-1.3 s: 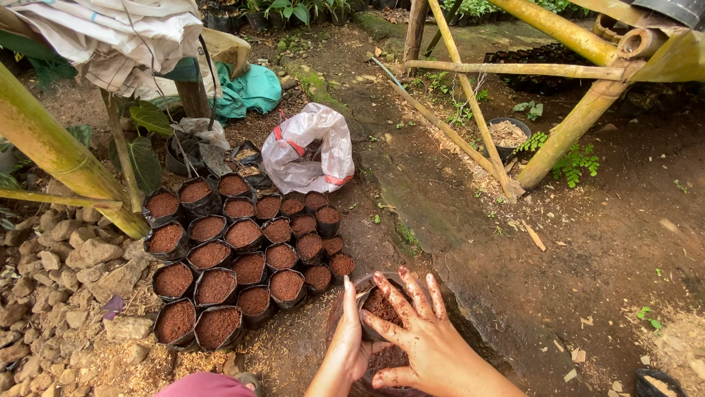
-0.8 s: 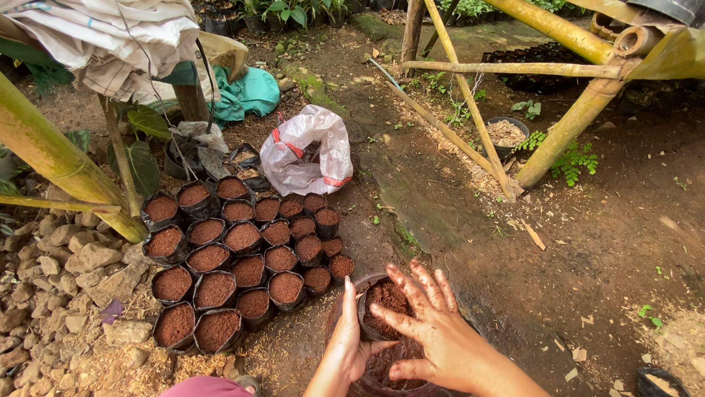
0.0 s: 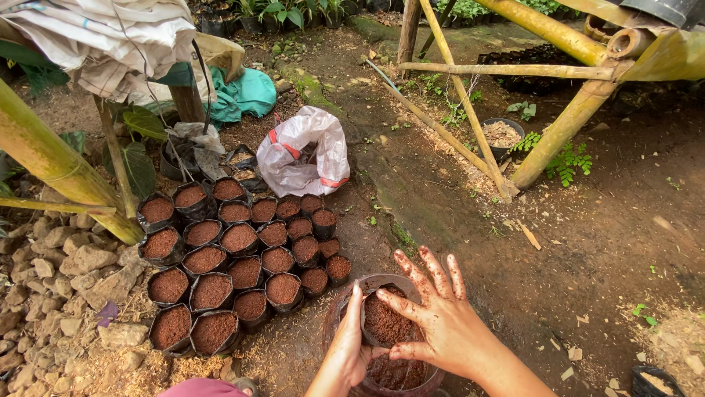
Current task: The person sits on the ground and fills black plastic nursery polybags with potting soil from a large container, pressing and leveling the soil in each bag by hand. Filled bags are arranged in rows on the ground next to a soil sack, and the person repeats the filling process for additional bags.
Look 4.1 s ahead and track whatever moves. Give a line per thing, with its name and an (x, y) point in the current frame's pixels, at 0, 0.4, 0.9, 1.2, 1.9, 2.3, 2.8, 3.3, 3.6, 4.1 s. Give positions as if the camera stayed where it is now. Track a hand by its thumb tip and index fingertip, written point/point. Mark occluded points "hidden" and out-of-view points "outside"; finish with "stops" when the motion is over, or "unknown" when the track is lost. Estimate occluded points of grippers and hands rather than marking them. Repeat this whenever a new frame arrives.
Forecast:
right hand: (388, 356)/(378, 291) (386, 361)/(381, 289) (378, 364)/(373, 307) (411, 309)/(419, 303) (407, 309)/(401, 291) (390, 345)/(377, 298) (390, 354)/(390, 289) (386, 364)/(382, 299) (381, 365)/(373, 299) (384, 392)/(363, 332)

